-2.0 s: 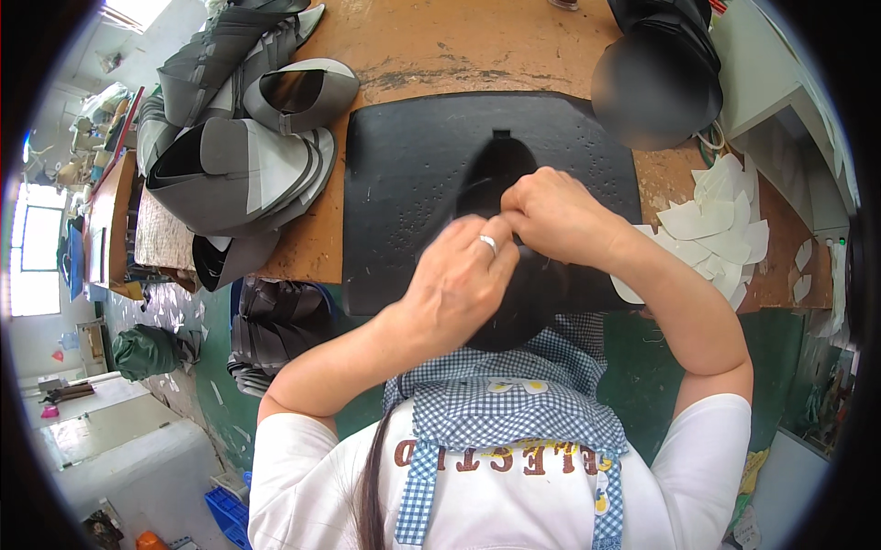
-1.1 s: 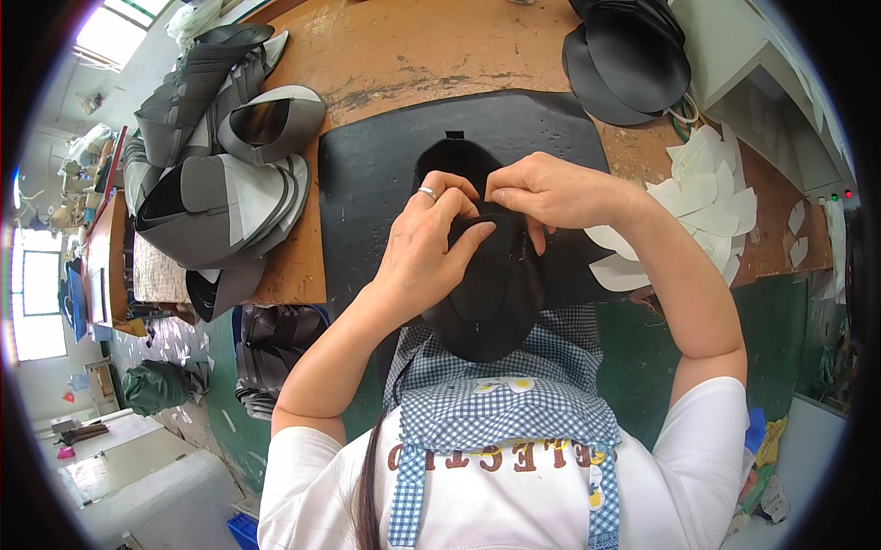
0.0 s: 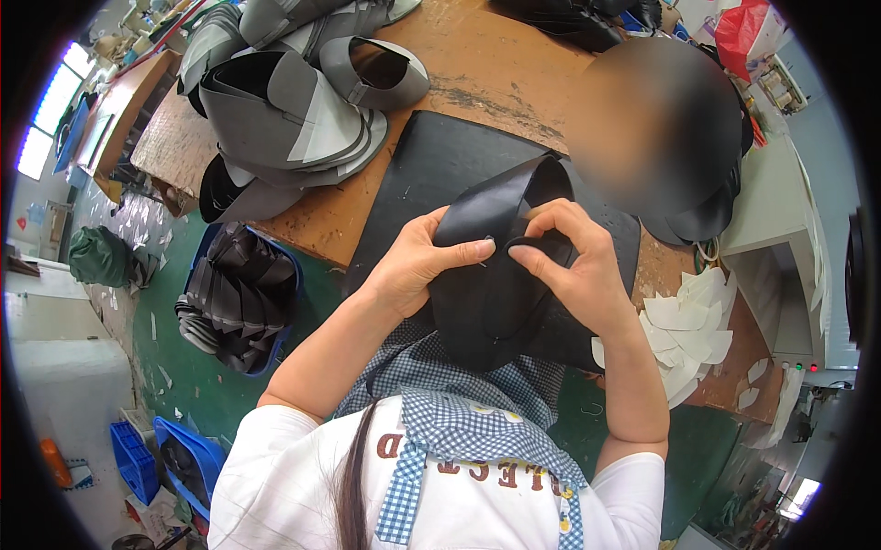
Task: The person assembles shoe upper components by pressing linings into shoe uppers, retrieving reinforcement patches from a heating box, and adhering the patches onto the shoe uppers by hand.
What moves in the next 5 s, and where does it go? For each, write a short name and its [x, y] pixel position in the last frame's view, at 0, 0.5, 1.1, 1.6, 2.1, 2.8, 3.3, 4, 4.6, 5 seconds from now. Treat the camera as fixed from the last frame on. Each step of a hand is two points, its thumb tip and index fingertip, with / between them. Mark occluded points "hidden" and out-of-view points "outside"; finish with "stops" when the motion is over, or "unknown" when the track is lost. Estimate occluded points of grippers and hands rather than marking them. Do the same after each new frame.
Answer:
black shoe upper: [498, 264] [504, 266] [505, 265] [504, 269] [507, 279] [524, 183] [537, 149] [532, 63] [545, 65] [545, 65]
left hand: [492, 250]/[488, 221] [497, 255]/[489, 226] [499, 268]/[517, 220] [507, 262]/[508, 237] [525, 245]/[522, 218] [534, 226]/[547, 194] [542, 206]/[568, 207] [526, 133]/[545, 91] [476, 231]/[476, 196] [473, 240]/[473, 203]
right hand: [521, 258]/[538, 240] [522, 252]/[541, 248] [531, 270]/[539, 254] [542, 241]/[538, 252] [538, 259]/[533, 258] [662, 390]/[699, 373] [693, 380]/[718, 359] [711, 396]/[726, 372] [604, 417]/[616, 388] [547, 292]/[523, 262]

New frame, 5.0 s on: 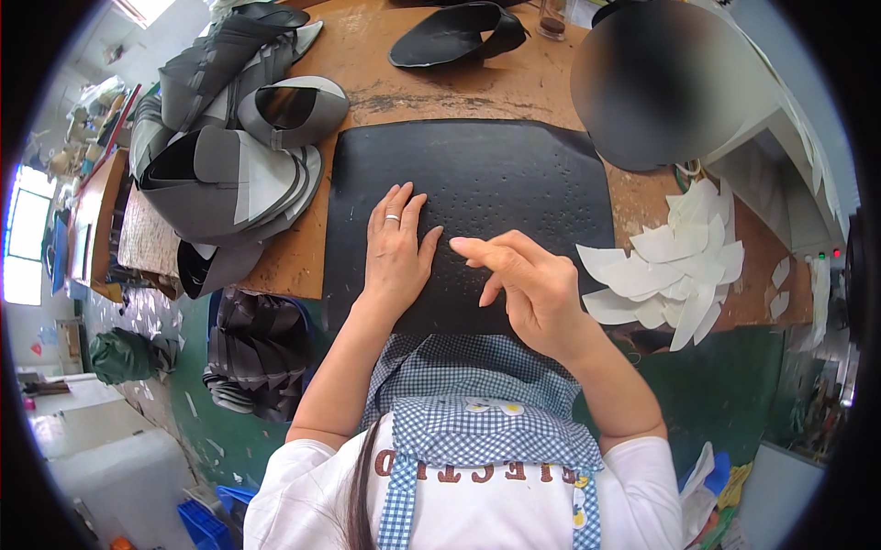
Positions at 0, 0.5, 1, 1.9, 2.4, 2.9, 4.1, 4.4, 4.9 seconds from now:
left hand: [433, 232]/[419, 197] [433, 229]/[419, 195] [367, 186]/[358, 151] [261, 56]/outside unknown
right hand: [500, 262]/[457, 242] [495, 250]/[481, 246] [480, 246]/[470, 244] [459, 254]/[456, 250] [476, 267]/[471, 255] [625, 242]/[639, 233] [743, 163]/[741, 162] [736, 167]/[734, 164] [755, 182]/[754, 187]

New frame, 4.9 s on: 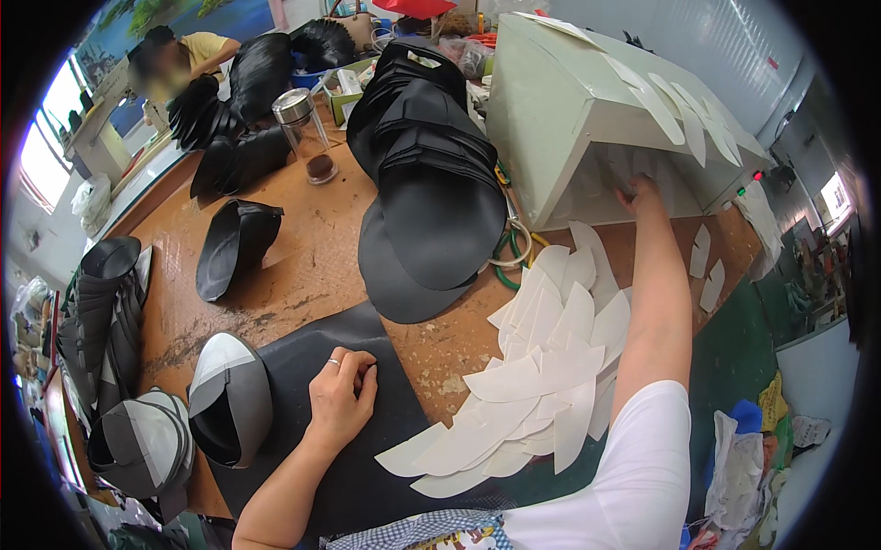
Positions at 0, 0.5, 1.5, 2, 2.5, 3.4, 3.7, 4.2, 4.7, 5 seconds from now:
white reinforcement patch: hidden hidden hidden hidden hidden outside [280, 509] [289, 494] [297, 461] [266, 464]
left hand: [370, 371]/[368, 363] [380, 368]/[377, 361] [379, 371]/[375, 365] [376, 370]/[373, 363] [372, 371]/[371, 366] [397, 545]/[392, 505] [275, 510]/[272, 496] [236, 455]/[238, 441] [255, 457]/[246, 437] [223, 463]/[235, 445]
right hand: [629, 178]/[632, 181] [636, 169]/[638, 174] [633, 181]/[632, 189] [629, 174]/[631, 179] [626, 171]/[628, 177] [425, 535]/[378, 523] [302, 532]/[273, 488] [307, 501]/[299, 493] [298, 472]/[295, 438] [265, 478]/[265, 451]

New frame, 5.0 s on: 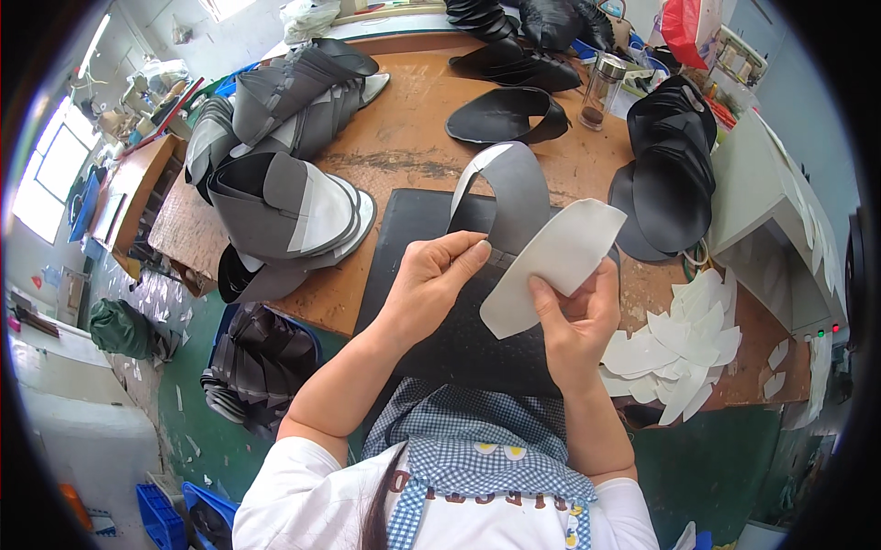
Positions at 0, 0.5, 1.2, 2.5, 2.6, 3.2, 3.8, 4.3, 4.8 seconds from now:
grey shoe upper with white toe: [500, 203] [502, 200] [486, 213] [486, 262] [487, 262] [507, 208] [514, 251] [527, 237] [539, 238]
white reinforcement patch: [553, 267] [538, 253] [502, 253] [479, 302] [482, 301] [476, 236] [482, 308] [511, 309] [539, 271]
left hand: [488, 249]/[491, 246] [490, 246]/[498, 248] [481, 284]/[468, 267] [452, 325]/[445, 299] [454, 325]/[448, 300] [457, 258]/[440, 206] [473, 273]/[470, 252] [487, 313]/[480, 306] [529, 210]/[520, 209]
right hand: [536, 280]/[565, 254] [519, 272]/[547, 238] [506, 244]/[536, 202] [515, 262]/[516, 249] [518, 262]/[518, 253] [521, 282]/[520, 266] [517, 276]/[502, 265] [531, 231]/[517, 230] [541, 310]/[548, 268]

